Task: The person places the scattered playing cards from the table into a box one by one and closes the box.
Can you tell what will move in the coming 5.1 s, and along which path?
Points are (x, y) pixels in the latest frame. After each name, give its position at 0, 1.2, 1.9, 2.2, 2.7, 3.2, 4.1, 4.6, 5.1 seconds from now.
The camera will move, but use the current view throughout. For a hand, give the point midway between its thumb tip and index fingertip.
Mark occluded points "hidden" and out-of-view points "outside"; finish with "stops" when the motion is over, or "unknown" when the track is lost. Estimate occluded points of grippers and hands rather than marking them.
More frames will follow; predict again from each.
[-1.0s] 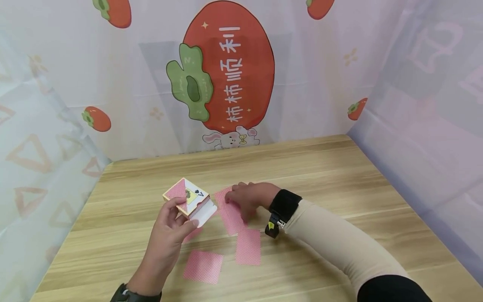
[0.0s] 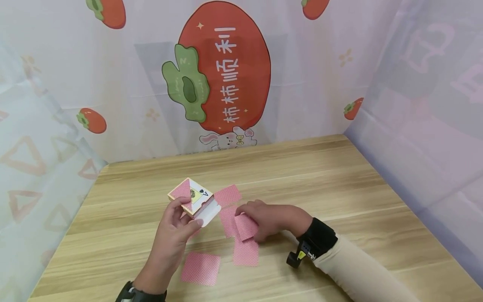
playing card box: (192, 197) (212, 193) (210, 193) (209, 193) (207, 195) (204, 194) (205, 195) (184, 191) (178, 190)
pink-backed playing card: (246, 226) (249, 213) (241, 210) (235, 207) (227, 209) (225, 212) hidden hidden hidden
left hand: (192, 212) (211, 209) (211, 209) (212, 209) (212, 208) (208, 209) (206, 212) (186, 206) (179, 204)
right hand: (242, 230) (244, 217) (234, 213) (228, 210) (218, 206) (217, 212) (231, 189) (258, 184) (266, 187)

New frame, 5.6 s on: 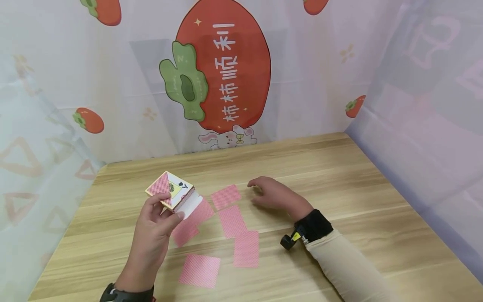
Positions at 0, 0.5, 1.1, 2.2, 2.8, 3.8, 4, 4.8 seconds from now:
playing card box: (171, 191) (171, 191) (175, 193) (179, 194) (181, 196) (194, 200) (195, 200) (199, 202)
pink-backed playing card: (226, 197) (224, 197) (225, 201) (243, 208) (266, 205) (235, 219) (231, 221) (225, 219)
left hand: (172, 206) (172, 206) (177, 207) (180, 208) (183, 210) (196, 216) (197, 216) (202, 218)
right hand: (247, 194) (223, 196) (221, 204) (240, 210) (259, 207) (229, 225) (226, 227) (221, 226)

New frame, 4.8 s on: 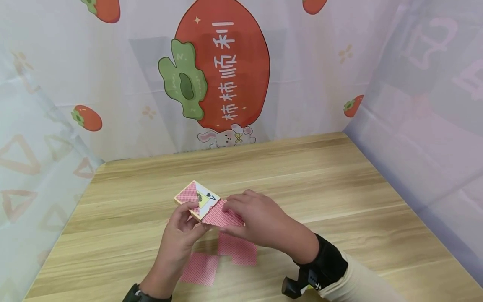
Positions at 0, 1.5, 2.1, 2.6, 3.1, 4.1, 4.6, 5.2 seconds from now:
playing card box: (198, 200) (199, 201) (205, 202) (195, 199) (178, 192) (162, 196) (165, 199) (170, 198)
pink-backed playing card: (199, 212) (199, 212) (199, 212) (199, 212) (199, 212) (199, 212) (192, 218) (230, 205)
left hand: (200, 215) (203, 217) (206, 221) (196, 214) (180, 207) (165, 211) (167, 212) (171, 212)
right hand: (219, 224) (215, 221) (220, 205) (230, 198) (245, 199) (205, 205) (183, 216) (228, 202)

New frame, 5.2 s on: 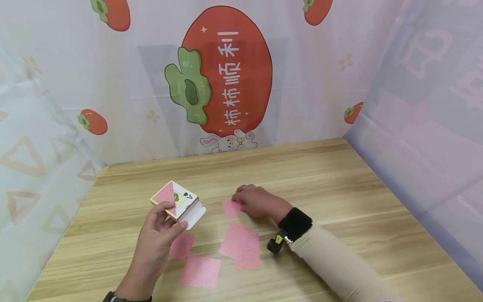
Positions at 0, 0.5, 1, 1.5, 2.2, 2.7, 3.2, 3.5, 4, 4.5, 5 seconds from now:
playing card box: (175, 200) (179, 200) (183, 200) (186, 200) (189, 201) (190, 201) (190, 202) (190, 202) (191, 202) (193, 202) (195, 202)
pink-backed playing card: (235, 208) (242, 207) (246, 210) (254, 211) (254, 213) (254, 216) (251, 214) (254, 211) (257, 214) (250, 215) (236, 219)
left hand: (176, 215) (180, 215) (184, 214) (187, 214) (190, 215) (190, 215) (190, 216) (190, 216) (192, 215) (192, 217) (196, 217)
right hand: (231, 206) (243, 210) (247, 211) (255, 211) (252, 214) (252, 218) (247, 217) (250, 215) (252, 219) (244, 218) (228, 223)

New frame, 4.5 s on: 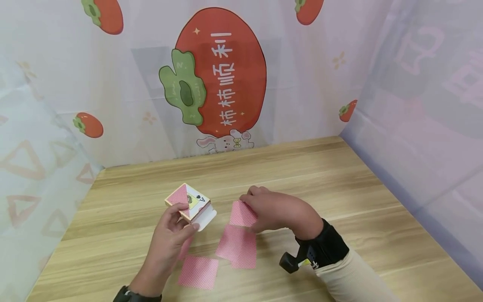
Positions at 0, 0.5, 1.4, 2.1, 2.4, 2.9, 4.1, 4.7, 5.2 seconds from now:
playing card box: (189, 203) (191, 203) (193, 203) (191, 203) (191, 202) (200, 203) (173, 198) (179, 203) (183, 204)
pink-backed playing card: (244, 214) (229, 218) (216, 218) (211, 214) (208, 215) hidden hidden hidden hidden
pink-backed playing card: (232, 242) (232, 242) (232, 242) (232, 242) (232, 242) (232, 242) (232, 242) (230, 246) (234, 253)
left hand: (189, 217) (192, 218) (196, 218) (195, 216) (195, 215) (201, 219) (175, 212) (179, 216) (184, 219)
right hand: (240, 218) (224, 223) (213, 220) (207, 216) (202, 218) (207, 207) (207, 217) (210, 240) (232, 257)

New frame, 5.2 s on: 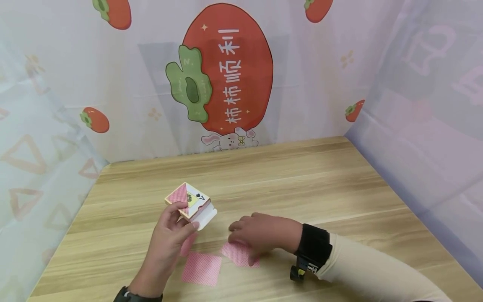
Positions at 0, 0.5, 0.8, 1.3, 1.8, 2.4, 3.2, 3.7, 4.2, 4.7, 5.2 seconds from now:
playing card box: (188, 201) (189, 202) (191, 202) (190, 203) (192, 204) (193, 205) (196, 205) (196, 205) (197, 205) (198, 205) (193, 204)
pink-backed playing card: (239, 251) (257, 257) (266, 258) (270, 260) (270, 273) (264, 282) (239, 229) (232, 222) (231, 221) (222, 220) (217, 219)
pink-backed playing card: (250, 253) (265, 256) hidden hidden hidden (282, 254) (287, 265) stops
left hand: (188, 216) (189, 217) (191, 217) (190, 218) (192, 218) (193, 219) (195, 221) (196, 221) (197, 221) (200, 220) (196, 218)
right hand: (236, 255) (260, 259) (270, 256) (273, 260) (269, 269) (262, 281) (235, 232) (228, 223) (227, 224) (220, 224) (216, 222)

